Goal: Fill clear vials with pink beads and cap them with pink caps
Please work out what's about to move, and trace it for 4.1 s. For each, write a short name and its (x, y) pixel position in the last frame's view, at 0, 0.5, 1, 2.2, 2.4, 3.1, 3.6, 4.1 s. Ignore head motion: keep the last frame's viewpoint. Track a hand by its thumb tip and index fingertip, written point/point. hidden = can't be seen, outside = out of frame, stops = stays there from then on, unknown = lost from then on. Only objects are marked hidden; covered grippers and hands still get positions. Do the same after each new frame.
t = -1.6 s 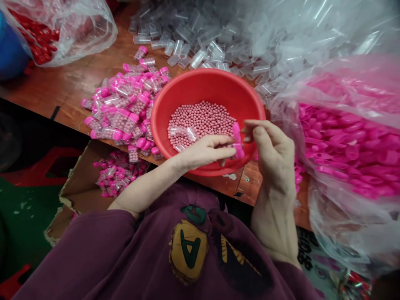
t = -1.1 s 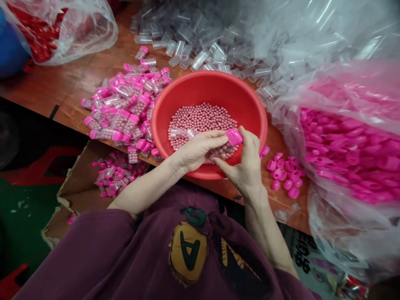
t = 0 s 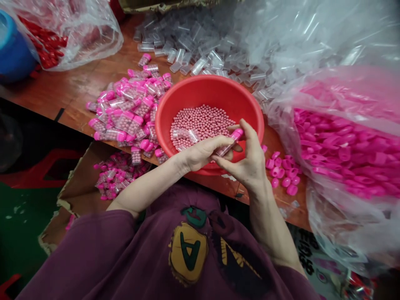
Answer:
clear plastic vial: (193, 136) (193, 136) (193, 136) (195, 130) (209, 131) (222, 134) (233, 137) (213, 144)
pink flip cap: hidden hidden hidden hidden hidden hidden (272, 140) (233, 129)
left hand: (241, 141)/(227, 154) (235, 139)/(224, 158) (235, 137)/(228, 153) (174, 134)/(181, 126) (200, 134)/(209, 132) (213, 139)/(215, 141) (232, 145)/(235, 141) (217, 142)/(218, 143)
right hand: (213, 156)/(237, 119) (215, 153)/(227, 142) (216, 154)/(226, 133) (197, 138)/(191, 117) (203, 140)/(208, 123) (282, 156)/(277, 153) (268, 140)/(270, 136) (234, 132)/(234, 124)

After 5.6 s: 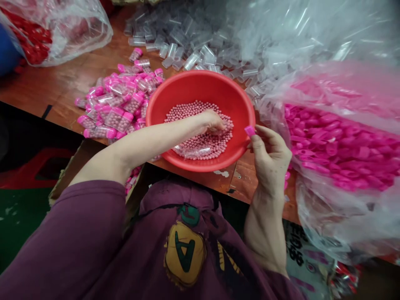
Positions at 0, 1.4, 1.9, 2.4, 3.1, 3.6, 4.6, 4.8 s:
clear plastic vial: (217, 127) (200, 128) (198, 128) (194, 124) (200, 127) (200, 129) (204, 137) (204, 137)
pink flip cap: (250, 132) hidden hidden hidden (210, 132) (205, 118) (206, 128) (206, 130)
left hand: (229, 128)/(229, 123) (197, 128)/(202, 120) (197, 121)/(199, 121) (192, 119)/(193, 118) (201, 123)/(201, 120) (203, 124)/(199, 122) (211, 141)/(207, 136) (208, 142)/(207, 136)
right hand: (252, 134)/(253, 127) (209, 143)/(211, 141) (209, 142)/(211, 141) (207, 134)/(210, 136) (212, 128)/(207, 118) (208, 120)/(204, 117) (209, 133)/(203, 129) (212, 137)/(202, 128)

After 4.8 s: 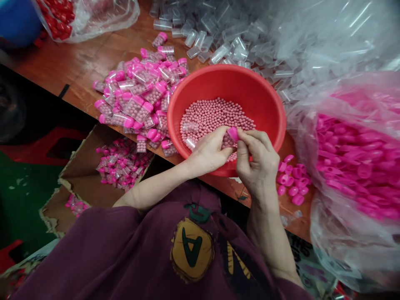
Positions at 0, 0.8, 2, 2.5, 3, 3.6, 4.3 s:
clear plastic vial: (227, 141) (229, 144) (232, 147) (120, 140) hidden hidden hidden
pink flip cap: (233, 133) (238, 139) (239, 140) (128, 134) hidden hidden hidden
clear plastic vial: (189, 127) (189, 127) (189, 127) (189, 127) (194, 123) (202, 116) (242, 143)
left hand: (231, 146)/(231, 140) (240, 152)/(236, 146) (235, 147)/(245, 132) (133, 140)/(129, 126) (174, 126)/(182, 120) (201, 123)/(199, 107) (239, 138)/(248, 136)
right hand: (240, 143)/(231, 132) (254, 149)/(258, 139) (222, 154)/(234, 130) (205, 130)/(201, 116) unknown

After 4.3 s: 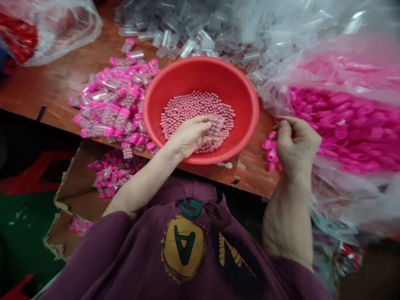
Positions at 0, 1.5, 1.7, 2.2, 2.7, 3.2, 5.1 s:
clear plastic vial: (214, 127) (208, 126) (206, 126) (205, 132) (211, 130) (115, 146) hidden
pink flip cap: hidden (217, 116) (214, 117) (216, 122) (219, 118) (119, 138) hidden
left hand: (214, 123)/(221, 120) (218, 121)/(218, 116) (216, 120)/(216, 115) (220, 120)/(216, 122) (220, 119)/(222, 122) (135, 142)/(119, 128) (148, 104)/(150, 99)
right hand: (279, 123)/(271, 117) (221, 121)/(216, 118) (218, 126)/(211, 124) (220, 116)/(216, 107) (206, 137)/(220, 109) (207, 129)/(201, 119) unknown

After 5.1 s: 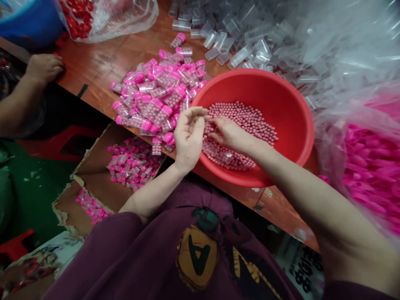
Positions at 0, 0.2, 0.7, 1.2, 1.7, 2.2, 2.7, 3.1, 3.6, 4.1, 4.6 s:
clear plastic vial: hidden (225, 122) (251, 152) (256, 160) (262, 160) (258, 153) (260, 154) (262, 153) (262, 154) (259, 154) (251, 156)
pink flip cap: hidden hidden hidden hidden (329, 176) (275, 151) (278, 153) (277, 155) (276, 150) (272, 151) (261, 152)
left hand: (202, 114)/(202, 107) (222, 124)/(219, 109) (256, 147)/(264, 147) (266, 153)/(265, 150) (276, 161)/(269, 153) (278, 157)/(271, 147) (275, 155)/(271, 147) (270, 152)/(270, 145) (277, 154)/(272, 148) (278, 153)/(272, 148) (278, 155)/(264, 150)

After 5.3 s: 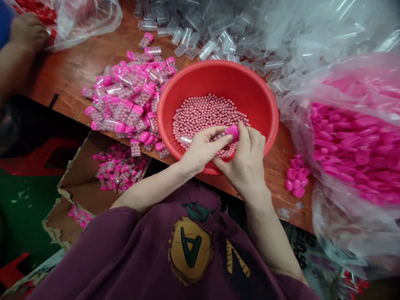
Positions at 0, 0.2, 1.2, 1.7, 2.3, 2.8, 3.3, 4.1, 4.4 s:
clear plastic vial: (186, 140) (186, 140) (184, 139) (193, 131) (208, 117) (209, 116) (220, 122) (246, 130) (244, 131)
pink flip cap: hidden hidden hidden hidden hidden hidden hidden (288, 169) (313, 140)
left hand: (239, 134)/(233, 131) (244, 137)/(238, 130) (124, 139)/(121, 132) (170, 135)/(173, 130) (208, 123)/(214, 113) (213, 112)/(214, 104) (213, 126)/(216, 132) (241, 138)/(244, 138) (244, 134)/(249, 132)
right hand: (213, 148)/(234, 120) (218, 147)/(233, 121) (188, 143)/(188, 139) (187, 134)/(185, 131) (209, 121)/(209, 107) (238, 123)/(235, 109) (269, 168)/(263, 164) (288, 171)/(284, 171) (308, 143)/(315, 134)

